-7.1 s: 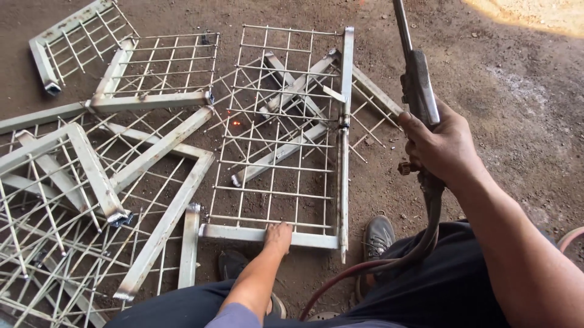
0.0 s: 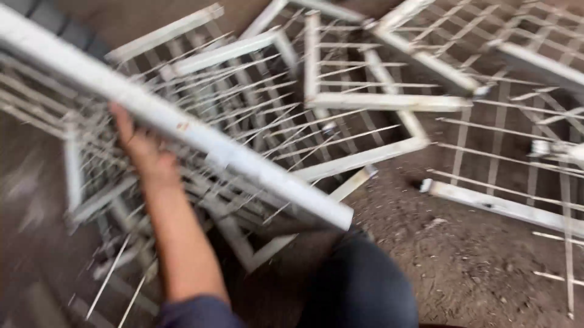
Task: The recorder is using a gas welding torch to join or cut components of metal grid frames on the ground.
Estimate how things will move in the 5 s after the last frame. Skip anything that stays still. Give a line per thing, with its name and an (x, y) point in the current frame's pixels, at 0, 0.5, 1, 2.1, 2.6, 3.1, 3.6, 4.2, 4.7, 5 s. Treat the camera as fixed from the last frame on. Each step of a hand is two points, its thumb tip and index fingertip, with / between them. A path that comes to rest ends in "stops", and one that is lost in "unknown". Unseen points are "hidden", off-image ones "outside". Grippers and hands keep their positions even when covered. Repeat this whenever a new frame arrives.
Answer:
gas cutting torch: hidden hidden outside outside outside outside outside outside (574, 249) (569, 242)
long white grid panel with L-shaped frame: (155, 141) (165, 151) hidden (479, 120) (475, 125) (497, 142) (503, 143) (490, 135) stops
left hand: (109, 116)/(124, 100) (4, 88)/(44, 97) unknown

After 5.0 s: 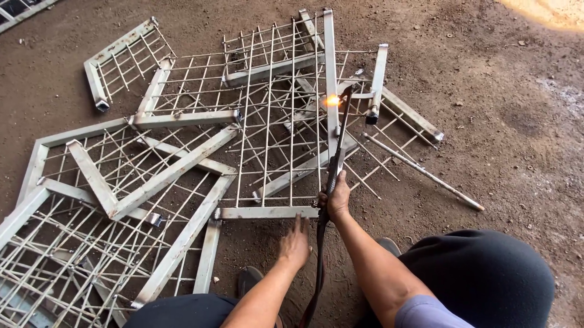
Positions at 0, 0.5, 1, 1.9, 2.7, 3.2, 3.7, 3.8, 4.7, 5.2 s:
left hand: (293, 248)/(304, 216) (292, 251)/(308, 220) (292, 250)/(309, 224) (290, 251)/(310, 228) stops

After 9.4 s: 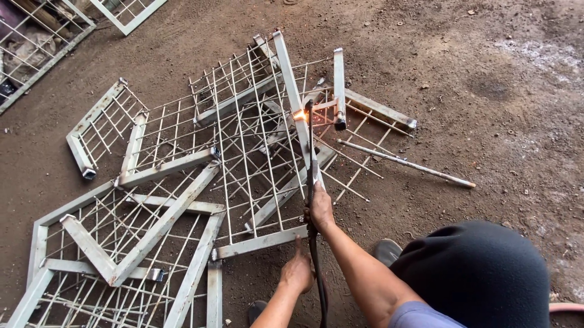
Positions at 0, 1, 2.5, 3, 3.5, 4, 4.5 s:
gas cutting torch: (313, 171) (312, 169) (316, 150) (328, 142) (333, 140) stops
left hand: (300, 274)/(310, 245) (307, 278)/(301, 246) (382, 246)/(377, 247) (404, 217)/(403, 227) (394, 201)/(395, 207) (398, 202)/(400, 207) (400, 202)/(404, 207)
right hand: (319, 181)/(311, 198) (320, 181)/(309, 194) (316, 151)/(317, 152) (334, 152)/(339, 162) (341, 145)/(348, 163) (342, 146)/(348, 159) (342, 148)/(350, 154)

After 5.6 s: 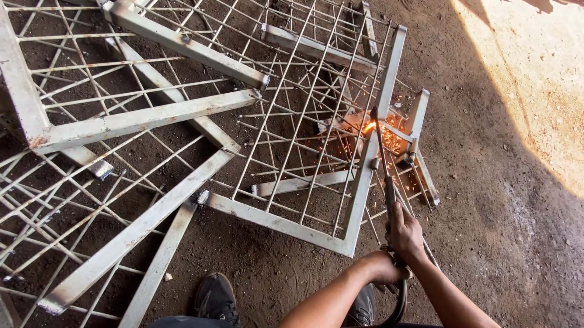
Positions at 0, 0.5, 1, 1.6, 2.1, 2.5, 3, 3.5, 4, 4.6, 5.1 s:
gas cutting torch: (390, 190) (390, 189) (390, 188) (387, 188) (400, 187) (373, 192) (365, 194) (360, 197) (356, 197) (358, 197) (375, 199)
left hand: (406, 275)/(401, 280) (407, 274)/(405, 279) (408, 273)/(405, 281) (405, 269)/(406, 271) (393, 260)/(380, 273) (333, 229)/(313, 219) (339, 297)/(329, 248) (334, 297)/(327, 249) (326, 299)/(322, 252) (329, 300)/(325, 255) (341, 292)/(335, 252)
right hand: (397, 204)/(387, 213) (397, 204)/(389, 212) (397, 204)/(391, 207) (392, 202)/(388, 203) (412, 192)/(389, 204) (393, 199)/(365, 190) (370, 212)/(341, 223) (364, 217)/(337, 226) (361, 217)/(334, 226) (363, 216)/(335, 227) (376, 217)/(347, 214)

